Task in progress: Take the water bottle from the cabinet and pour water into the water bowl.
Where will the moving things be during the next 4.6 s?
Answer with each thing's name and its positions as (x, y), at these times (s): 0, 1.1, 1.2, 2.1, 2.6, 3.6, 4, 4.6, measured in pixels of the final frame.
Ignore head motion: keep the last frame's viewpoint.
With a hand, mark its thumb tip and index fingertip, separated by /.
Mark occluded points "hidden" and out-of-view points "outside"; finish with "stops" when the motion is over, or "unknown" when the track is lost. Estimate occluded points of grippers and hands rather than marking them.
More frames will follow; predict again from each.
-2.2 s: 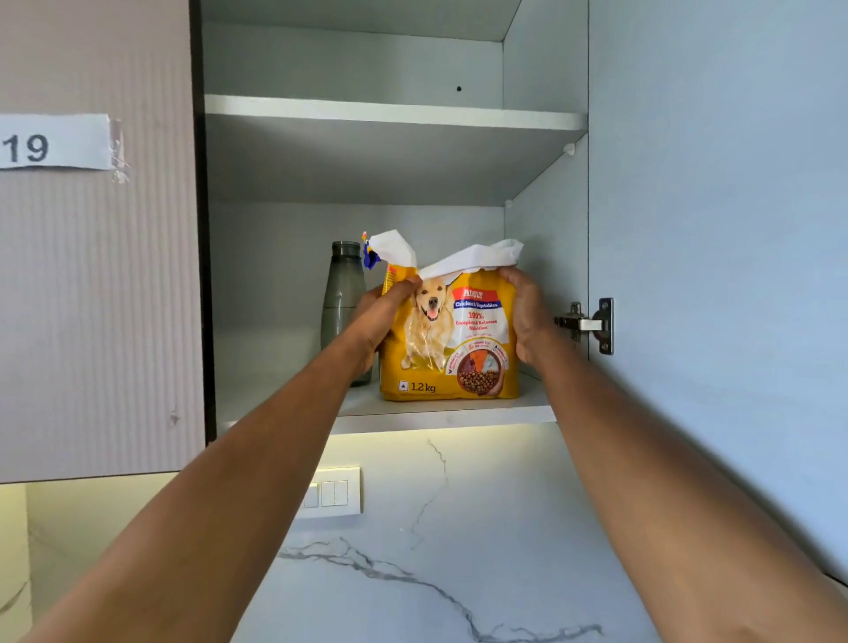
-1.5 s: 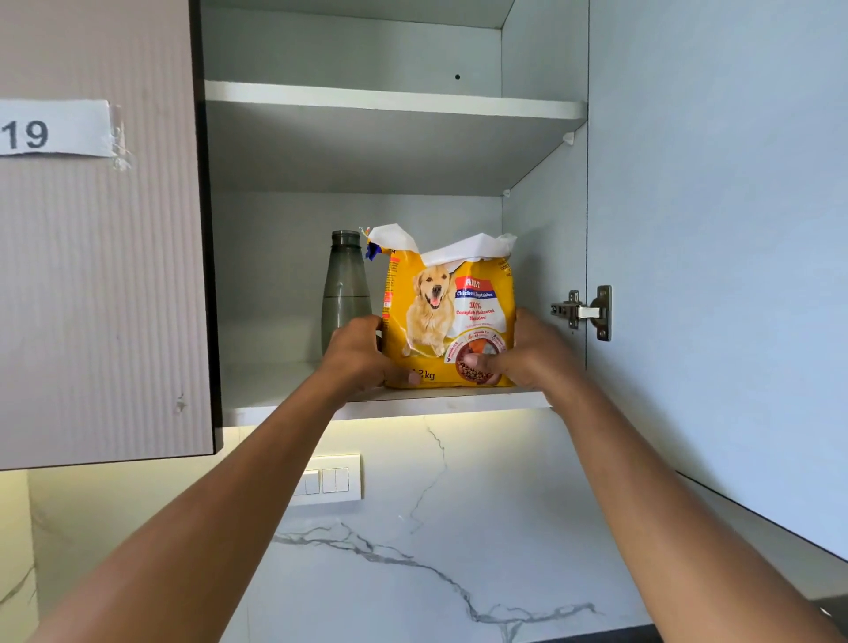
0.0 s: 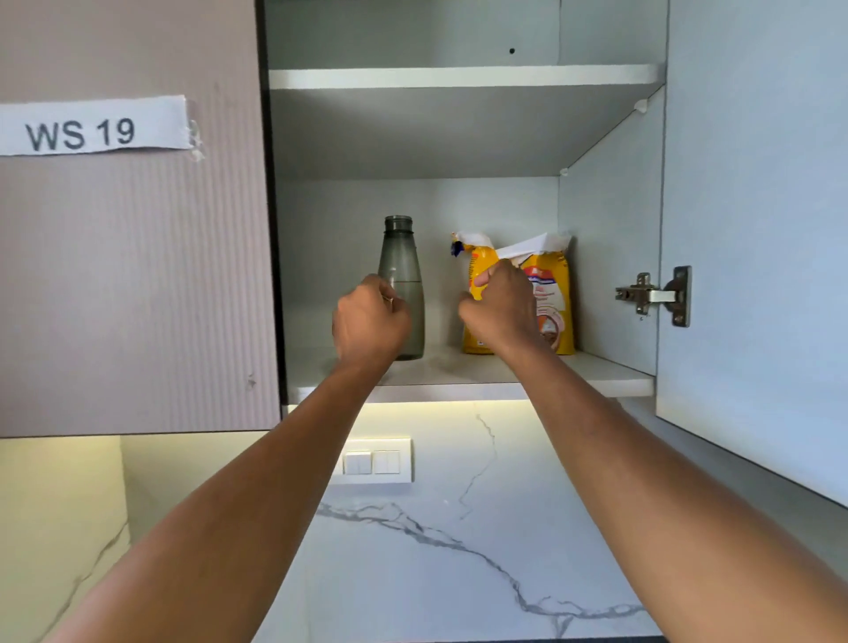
translucent green water bottle: (400, 288) (418, 286) (419, 286) outside outside outside outside outside
left hand: (391, 302)/(393, 297) (373, 307)/(378, 293) (370, 317)/(379, 303) outside outside outside outside outside
right hand: (465, 297)/(482, 284) (387, 301)/(434, 283) (385, 302)/(433, 285) outside outside outside outside outside

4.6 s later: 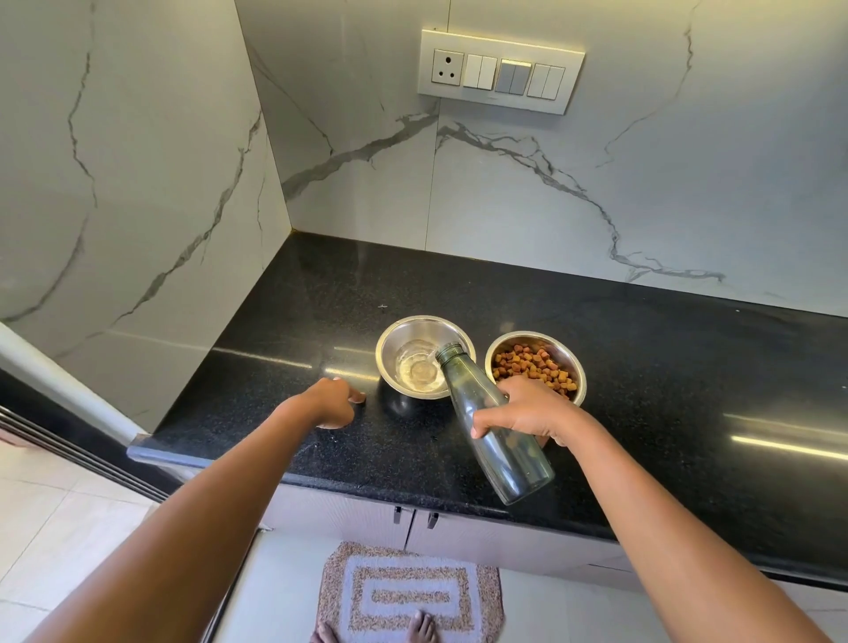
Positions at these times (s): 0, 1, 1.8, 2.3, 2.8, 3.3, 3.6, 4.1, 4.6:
translucent green water bottle: (492, 423) (498, 429) (492, 427) (499, 425) (482, 401) (482, 303) (569, 154) outside outside
left hand: (337, 408)/(360, 393) (339, 409)/(360, 394) (336, 408)/(361, 395) (336, 407)/(361, 394) (337, 406)/(359, 393) (389, 280)/(404, 268) (513, 130)/(542, 109) outside outside
right hand: (473, 431)/(487, 421) (482, 438)/(495, 428) (473, 429)/(488, 425) (479, 428)/(493, 422) (465, 417)/(476, 391) (456, 332)/(486, 287) (525, 189)/(590, 131) outside outside

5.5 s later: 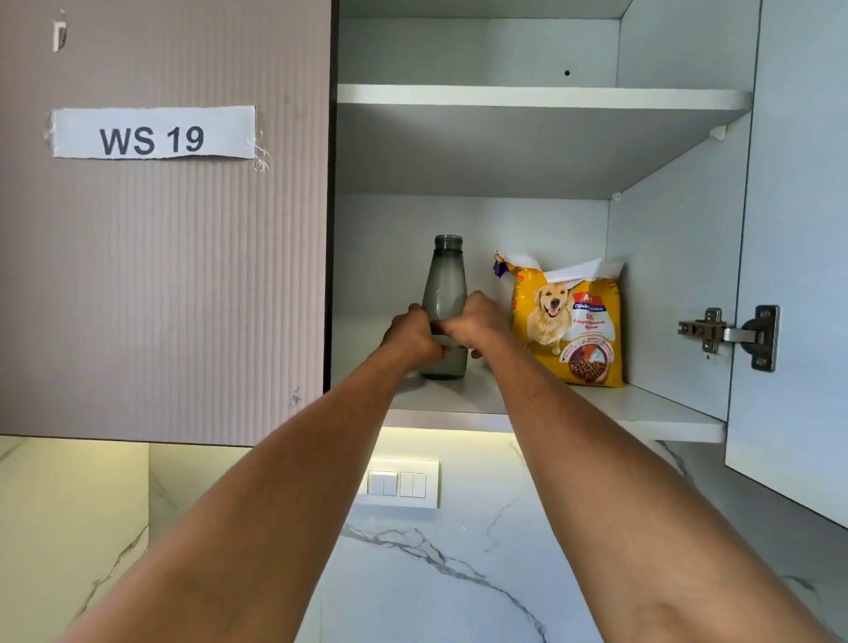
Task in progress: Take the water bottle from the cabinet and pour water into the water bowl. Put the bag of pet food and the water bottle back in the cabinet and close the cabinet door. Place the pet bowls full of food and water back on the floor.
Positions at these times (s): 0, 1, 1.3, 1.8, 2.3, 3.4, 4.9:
brown cabinet door with instruction sheet: (802, 239) (802, 239) (802, 239) hidden hidden (553, 181) (513, 490)
left hand: (449, 349)/(427, 324) (446, 631)/(428, 480) outside/(591, 496) unknown
right hand: (422, 327)/(458, 313) outside/(715, 584) unknown

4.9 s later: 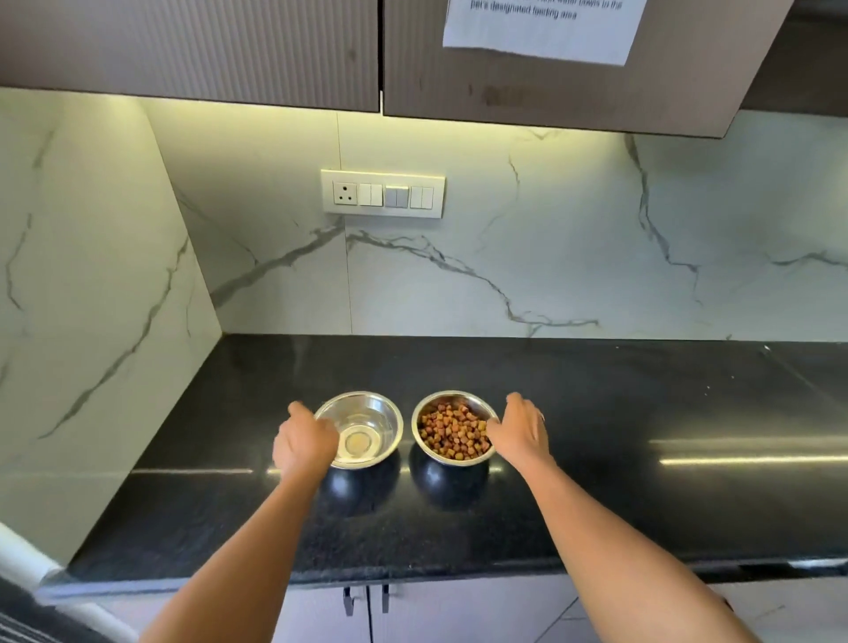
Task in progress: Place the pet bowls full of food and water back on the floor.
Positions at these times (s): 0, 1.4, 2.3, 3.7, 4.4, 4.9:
steel water bowl: (358, 430) (313, 457) outside hidden outside outside
steel bowl of kibble: (456, 428) (430, 435) (227, 575) outside outside outside
left hand: (322, 426)/(308, 424) (289, 490)/(301, 500) outside unknown
right hand: (494, 421)/(509, 403) (471, 428)/(473, 437) (266, 562)/(272, 586) outside outside outside

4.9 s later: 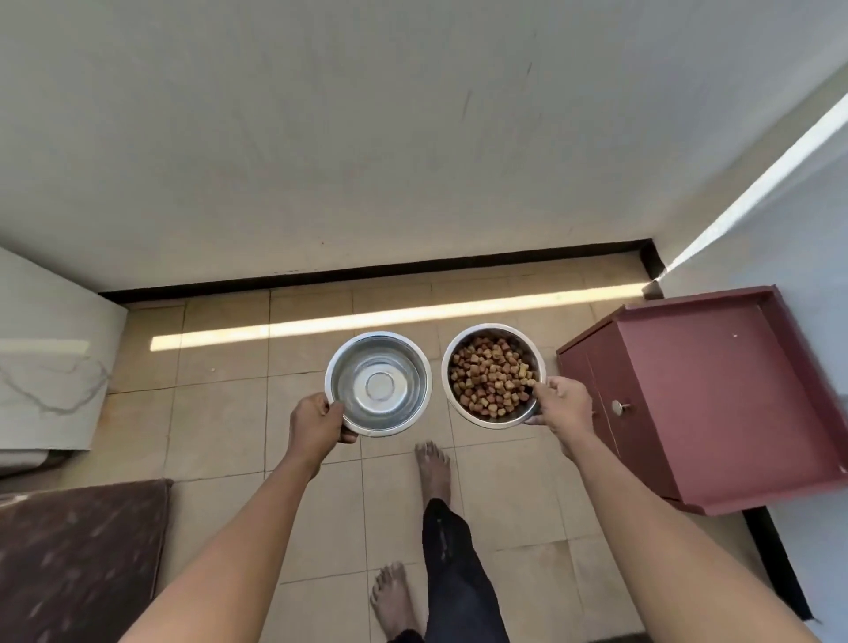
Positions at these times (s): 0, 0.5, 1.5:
steel water bowl: (378, 383) (400, 341) (398, 351)
steel bowl of kibble: (493, 375) (466, 342) (452, 346)
left hand: (338, 406)/(341, 419) (377, 356)/(382, 361) (383, 367)/(387, 366)
right hand: (536, 389)/(533, 401) (493, 349)/(492, 353) (474, 353)/(471, 355)

